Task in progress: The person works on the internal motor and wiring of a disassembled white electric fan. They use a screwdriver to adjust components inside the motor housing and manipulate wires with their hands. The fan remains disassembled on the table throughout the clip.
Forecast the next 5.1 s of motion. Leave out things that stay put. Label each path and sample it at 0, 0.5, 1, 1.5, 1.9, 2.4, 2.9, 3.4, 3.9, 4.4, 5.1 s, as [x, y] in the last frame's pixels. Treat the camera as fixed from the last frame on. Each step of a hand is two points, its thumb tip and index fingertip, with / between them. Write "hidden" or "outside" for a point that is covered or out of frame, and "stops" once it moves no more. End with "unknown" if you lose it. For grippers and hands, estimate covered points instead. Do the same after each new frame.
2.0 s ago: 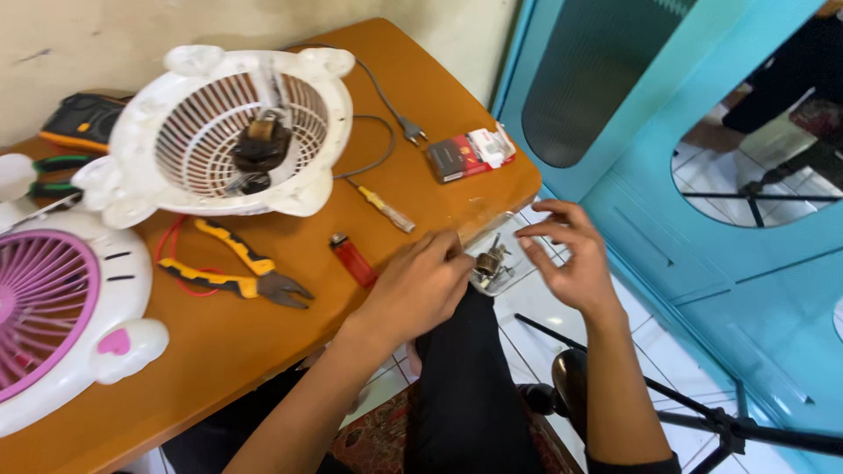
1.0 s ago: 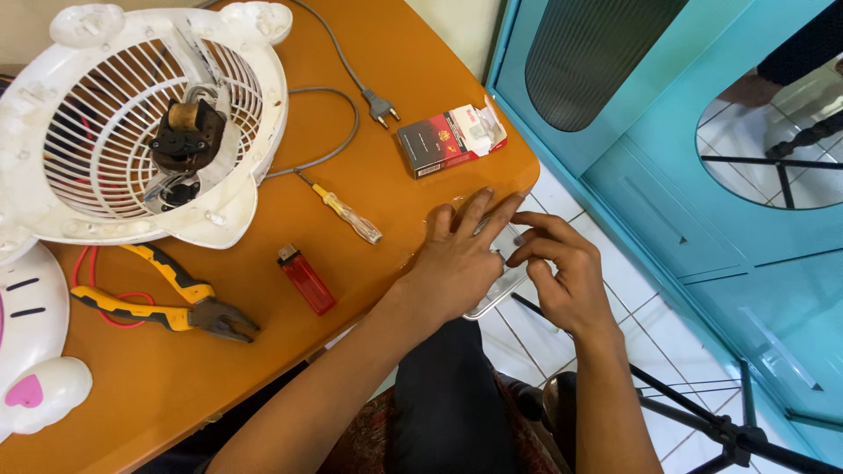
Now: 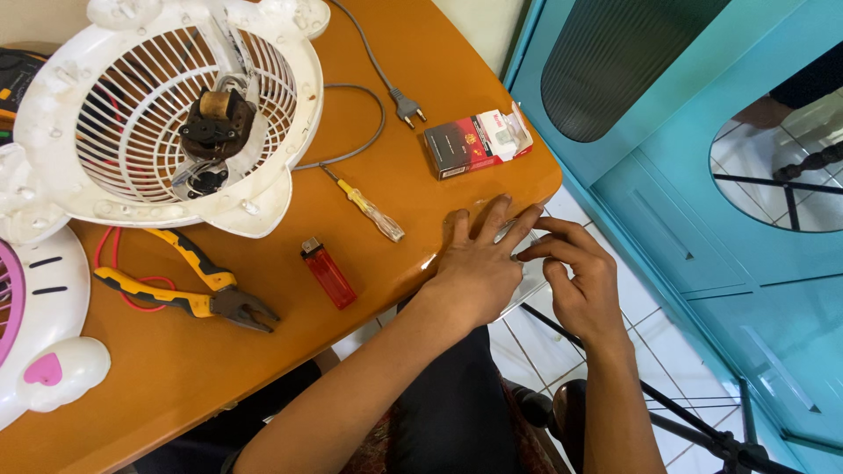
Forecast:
white fan housing with grille: [169, 112] [169, 112] [169, 112] [169, 112] [169, 112] [169, 112] [174, 132] [207, 145] [213, 150] [228, 152] [223, 162]
yellow tester screwdriver with clear handle: [366, 207] [366, 207] [366, 207] [366, 207] [366, 207] [382, 204] [364, 38] [313, 85] [377, 140] outside [255, 36]
fan motor with copper coil: [217, 122] [217, 122] [217, 122] [217, 122] [217, 122] [218, 142] [234, 134] [258, 150] [279, 181] [293, 193] [285, 210]
left hand: [487, 291]/[496, 290] [493, 281]/[501, 278] [499, 284]/[502, 281] [523, 271]/[513, 250] [359, 259]/[346, 247] [126, 153]/[105, 156] [187, 165]/[187, 158] [136, 201]/[128, 197] [157, 158]/[153, 145] [235, 139]/[240, 123] [223, 140]/[225, 139]
right hand: [552, 268]/[524, 254] [543, 265]/[521, 252] [540, 265]/[519, 252] [535, 259]/[532, 237] [412, 260]/[411, 236] [351, 222]/[366, 195] outside [237, 60]/outside [300, 156]/[339, 123] outside outside

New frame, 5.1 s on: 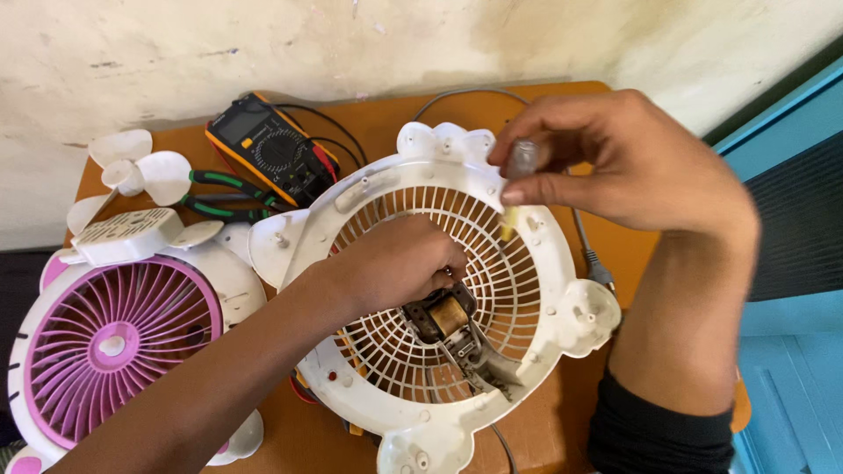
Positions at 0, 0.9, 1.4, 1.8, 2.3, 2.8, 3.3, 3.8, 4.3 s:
white fan housing with grille: [432, 292] [439, 298] [443, 278] [418, 206] [416, 191] [421, 181] [429, 175] stops
yellow tester screwdriver with clear handle: [515, 191] hidden hidden hidden [587, 208] hidden hidden hidden [592, 218]
fan motor with copper coil: [441, 311] [439, 311] [447, 282] [428, 221] [424, 201] [433, 201] [436, 192] stops
left hand: [448, 284]/[448, 281] [413, 240]/[416, 258] [447, 302]/[392, 220] [432, 259]/[363, 186] [427, 224]/[365, 158] [442, 249]/[405, 180] [446, 243]/[409, 173] [449, 246]/[417, 174] [451, 247]/[421, 175]
right hand: [512, 198]/[493, 163] [481, 219]/[475, 183] [496, 188]/[477, 169] [523, 151]/[506, 90] [523, 140]/[522, 69] [532, 135]/[534, 61] [536, 136]/[541, 60] stops

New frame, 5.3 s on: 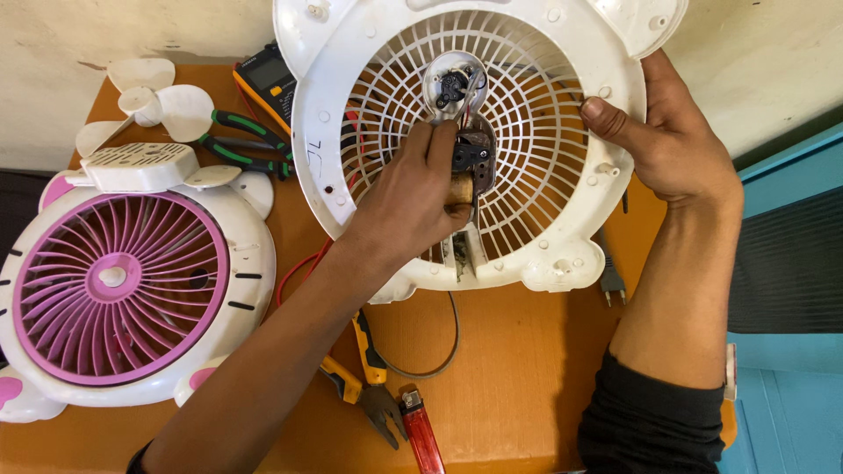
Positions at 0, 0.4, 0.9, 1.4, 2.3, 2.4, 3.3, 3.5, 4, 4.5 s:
yellow tester screwdriver with clear handle: [624, 201] [629, 199] [630, 201] [635, 201] [641, 198] stops
right hand: [585, 110]/[615, 24] [585, 111]/[615, 24] [587, 114]/[615, 25] [589, 118]/[618, 28] [584, 121]/[608, 33] [584, 122]/[608, 30] [589, 120]/[618, 33] [585, 121]/[613, 34] [587, 121]/[613, 34] [585, 124]/[610, 40]

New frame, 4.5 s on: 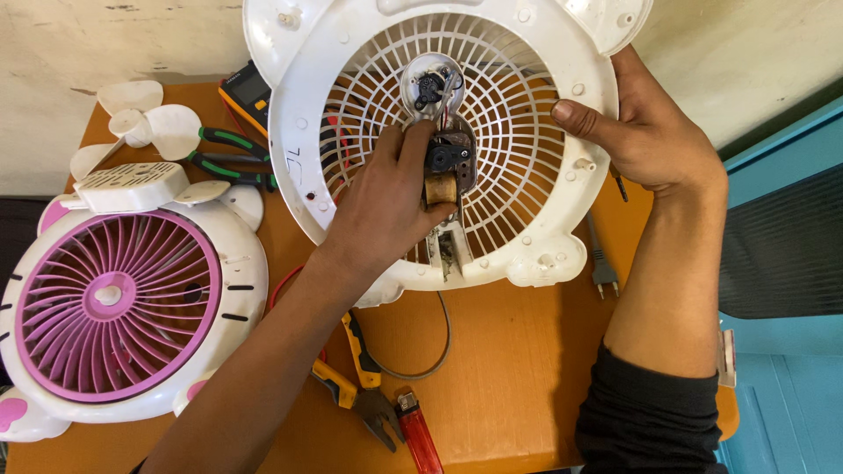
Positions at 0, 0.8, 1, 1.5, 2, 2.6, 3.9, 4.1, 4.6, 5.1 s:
white fan housing with grille: [443, 132] [427, 162] [439, 213] [477, 233] [431, 216] [437, 222] [438, 222] [442, 223] stops
yellow tester screwdriver with clear handle: [620, 186] [606, 191] [614, 195] [613, 185] [602, 73] [497, 57] [435, 92] [446, 106] [447, 184] [444, 190]
fan motor with copper coil: [448, 163] [415, 190] [421, 227] [444, 254] [429, 234] [440, 237] [443, 240] [443, 240] [454, 250] [451, 254]
small metal screw: hidden hidden hidden hidden hidden [435, 163] [434, 184] [436, 202] hidden hidden
left hand: [449, 213]/[427, 129] [385, 151]/[406, 103] [404, 146]/[386, 128] [439, 236]/[443, 219] [428, 181]/[440, 166] [426, 171]/[443, 159] [431, 191]/[439, 179] [434, 197]/[446, 185] [432, 243]/[442, 239] [432, 251]/[442, 243]
right hand: [555, 116]/[574, 32] [526, 126]/[528, 60] [530, 142]/[517, 105] [540, 142]/[530, 112] [625, 46]/[614, 11] [544, 35]/outside [471, 65]/outside [467, 86]/[472, 22] [466, 185]/[461, 147] [467, 194]/[465, 159]

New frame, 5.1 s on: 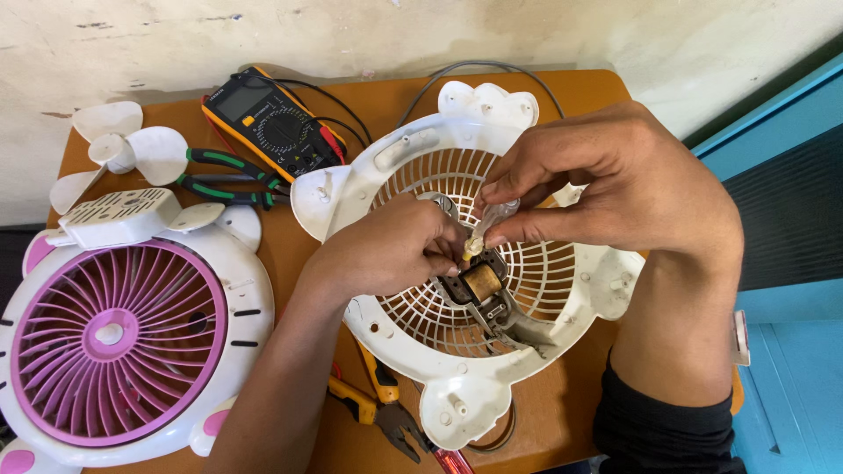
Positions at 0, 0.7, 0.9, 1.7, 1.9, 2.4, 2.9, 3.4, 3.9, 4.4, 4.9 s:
yellow tester screwdriver with clear handle: [482, 229] [468, 241] [466, 240] [440, 242] [440, 272] [460, 302] [467, 295] [463, 298] [466, 304] [462, 296] [462, 278]
fan motor with copper coil: [474, 276] [474, 279] [472, 279] [471, 282] stops
left hand: [454, 273]/[462, 264] [439, 272]/[455, 258] [432, 297]/[443, 256] [470, 306]/[464, 231] [466, 312]/[461, 248] [452, 312]/[462, 257] [447, 286]/[455, 254] [461, 265]/[468, 234] [459, 266]/[448, 246] [439, 257]/[445, 239] [448, 268]/[433, 246]
right hand: [504, 232]/[502, 199] [480, 255]/[482, 222] [468, 261]/[477, 225] [440, 258]/[422, 240] [452, 271]/[416, 258] [467, 303]/[444, 283] [472, 293]/[463, 271] [469, 296]/[462, 272] [469, 304]/[467, 277] [471, 299]/[457, 283] [468, 296]/[472, 275]

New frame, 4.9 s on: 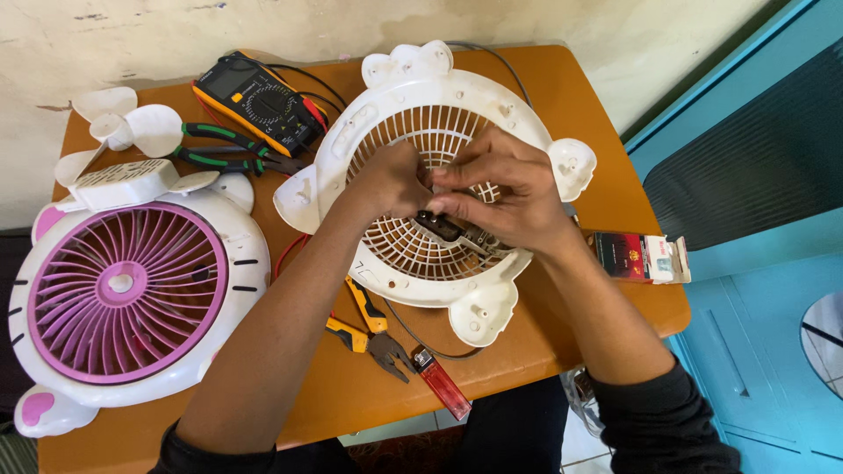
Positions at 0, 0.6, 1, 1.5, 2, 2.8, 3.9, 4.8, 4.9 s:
yellow tester screwdriver with clear handle: [432, 187] [430, 196] [435, 192] [446, 197] [434, 204] [437, 190] [444, 189] [443, 178] [441, 178]
fan motor with copper coil: [443, 221] [448, 218] [448, 219] [455, 217] [449, 220] [451, 208] stops
left hand: [427, 209]/[412, 193] [416, 215]/[425, 183] [437, 207]/[444, 172] [436, 205]/[427, 186] [435, 205]/[436, 193] [430, 202]/[436, 176] [427, 225]/[447, 178] [434, 181]/[422, 164] [433, 178]/[422, 163]
right hand: [438, 204]/[439, 181] [434, 195]/[443, 181] [441, 188]/[452, 171] [440, 190]/[459, 174] [425, 188]/[446, 177] [442, 181]/[456, 161] [449, 186]/[458, 170] [457, 185]/[448, 158] [455, 187]/[446, 162]

